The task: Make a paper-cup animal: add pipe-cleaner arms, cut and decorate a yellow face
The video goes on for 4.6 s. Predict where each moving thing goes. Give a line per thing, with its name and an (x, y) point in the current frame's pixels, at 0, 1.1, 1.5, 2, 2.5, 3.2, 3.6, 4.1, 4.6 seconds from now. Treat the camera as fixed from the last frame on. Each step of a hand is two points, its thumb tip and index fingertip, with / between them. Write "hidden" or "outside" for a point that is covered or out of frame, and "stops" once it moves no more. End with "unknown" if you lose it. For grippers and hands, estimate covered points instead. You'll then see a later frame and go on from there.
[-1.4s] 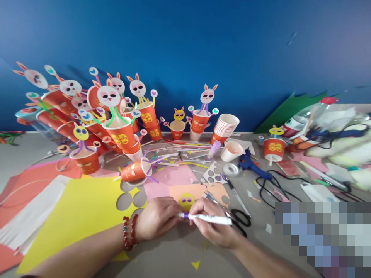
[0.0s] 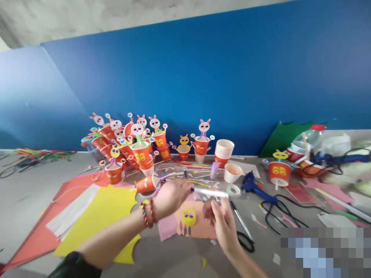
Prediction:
white marker with purple cap: (209, 192) (170, 180) stops
red paper cup with purple arms and no face: (146, 185) (138, 193) (145, 203) (139, 201) (142, 187) (141, 183) stops
left hand: (190, 189)/(191, 188) (152, 194)/(159, 185) (153, 219)/(156, 184) (144, 211)/(146, 187) (148, 194)/(148, 177) (143, 186)/(148, 174) (170, 209)/(176, 206) (175, 228)/(184, 220) (175, 238)/(185, 222)
right hand: (212, 198)/(208, 191) (191, 210)/(189, 213) (192, 208)/(190, 213) (191, 209)/(188, 213) (191, 210)/(189, 215) (190, 211)/(189, 216) (216, 190)/(211, 188) (236, 210)/(235, 203) (236, 202)/(226, 195)

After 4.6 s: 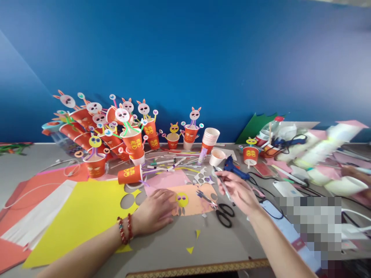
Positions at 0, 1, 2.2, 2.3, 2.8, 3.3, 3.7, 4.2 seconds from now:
slim white pen with black grip: (226, 191) (191, 180) stops
right hand: (225, 180)/(216, 176) (183, 191)/(186, 195) stops

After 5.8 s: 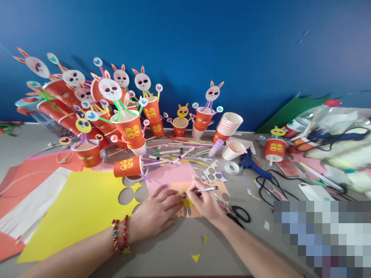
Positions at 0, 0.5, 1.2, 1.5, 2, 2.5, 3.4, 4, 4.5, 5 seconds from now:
slim white pen with black grip: (203, 190) (205, 190) (206, 190) (205, 190) (204, 191) (205, 190) (207, 190) stops

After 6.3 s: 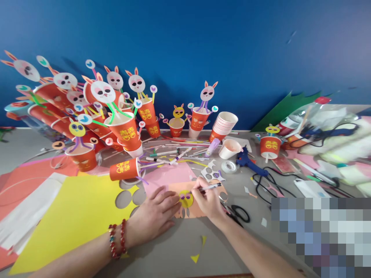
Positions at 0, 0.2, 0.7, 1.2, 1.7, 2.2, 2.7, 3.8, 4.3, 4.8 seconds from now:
slim white pen with black grip: (207, 188) (211, 188) (212, 188) (211, 187) (212, 187) (207, 189) (205, 189) (202, 192) (200, 193) (205, 191)
right hand: (195, 189)/(199, 194) (196, 188)/(200, 194) (197, 188)/(200, 194) (197, 188)/(201, 194) (198, 189)/(203, 194) (193, 190)/(196, 196) (192, 190)/(195, 195) (188, 192)/(191, 198) (187, 193)/(188, 199) (189, 192)/(192, 197)

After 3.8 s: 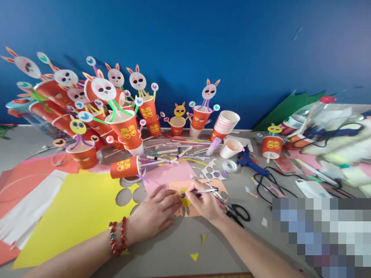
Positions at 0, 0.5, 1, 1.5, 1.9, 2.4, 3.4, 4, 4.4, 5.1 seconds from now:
slim white pen with black grip: (202, 192) (201, 192) (205, 190) (210, 189) (249, 182) (254, 205) (270, 206) (270, 206) (269, 201) (234, 207)
left hand: (174, 221)/(184, 204) (173, 220)/(184, 204) (174, 221)/(183, 204) (173, 219)/(184, 205) (175, 217)/(183, 208) (172, 208)/(178, 204) (185, 204)/(187, 191) (185, 202)/(188, 190) (186, 202)/(188, 187) (175, 214)/(186, 205)
right hand: (188, 191)/(191, 197) (187, 192)/(189, 198) (190, 191)/(193, 196) (195, 183)/(193, 183) (228, 166)/(221, 164) (240, 191)/(231, 186) (244, 195)/(227, 186) (206, 204)/(198, 199) (254, 187)/(252, 181) (212, 200)/(211, 200)

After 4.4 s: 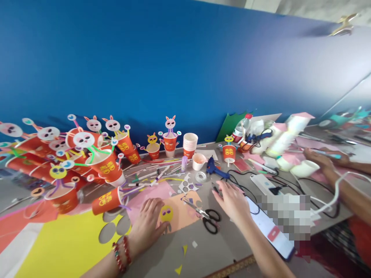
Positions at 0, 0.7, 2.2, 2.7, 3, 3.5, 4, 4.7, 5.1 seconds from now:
slim white pen with black grip: (223, 199) (191, 210) (181, 210) stops
left hand: (165, 220)/(165, 205) (157, 233)/(165, 223) stops
right hand: (215, 190)/(214, 186) (179, 210)/(181, 211) (171, 211)/(173, 217) (171, 211)/(173, 217) (171, 210)/(174, 216) stops

